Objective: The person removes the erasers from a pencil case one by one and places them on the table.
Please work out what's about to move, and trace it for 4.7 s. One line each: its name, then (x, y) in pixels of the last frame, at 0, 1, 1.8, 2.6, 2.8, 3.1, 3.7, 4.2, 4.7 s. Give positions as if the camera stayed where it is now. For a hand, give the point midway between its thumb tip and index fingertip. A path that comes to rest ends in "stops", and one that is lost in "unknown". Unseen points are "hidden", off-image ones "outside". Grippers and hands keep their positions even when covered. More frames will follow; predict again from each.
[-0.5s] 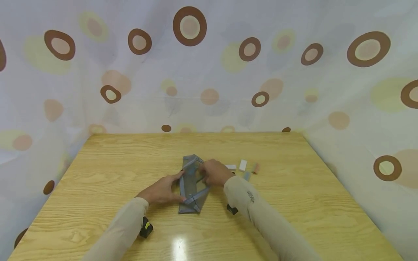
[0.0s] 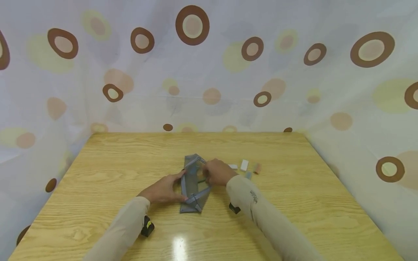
olive-brown eraser: (202, 184) (210, 178) (247, 180) (251, 188) stops
right hand: (210, 177) (220, 170) (255, 176) (258, 186) (258, 185) (248, 172) (209, 174) (207, 170) (206, 171)

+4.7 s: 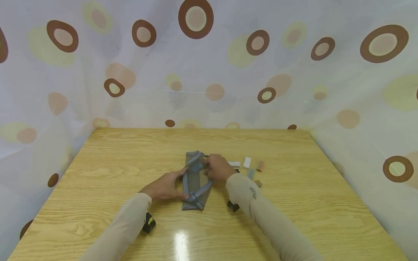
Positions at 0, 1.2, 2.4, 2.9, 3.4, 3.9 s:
light blue eraser: (198, 167) (201, 171) (228, 165) (257, 169) (268, 177) (268, 177)
right hand: (209, 168) (208, 173) (235, 165) (263, 170) (274, 177) (275, 179)

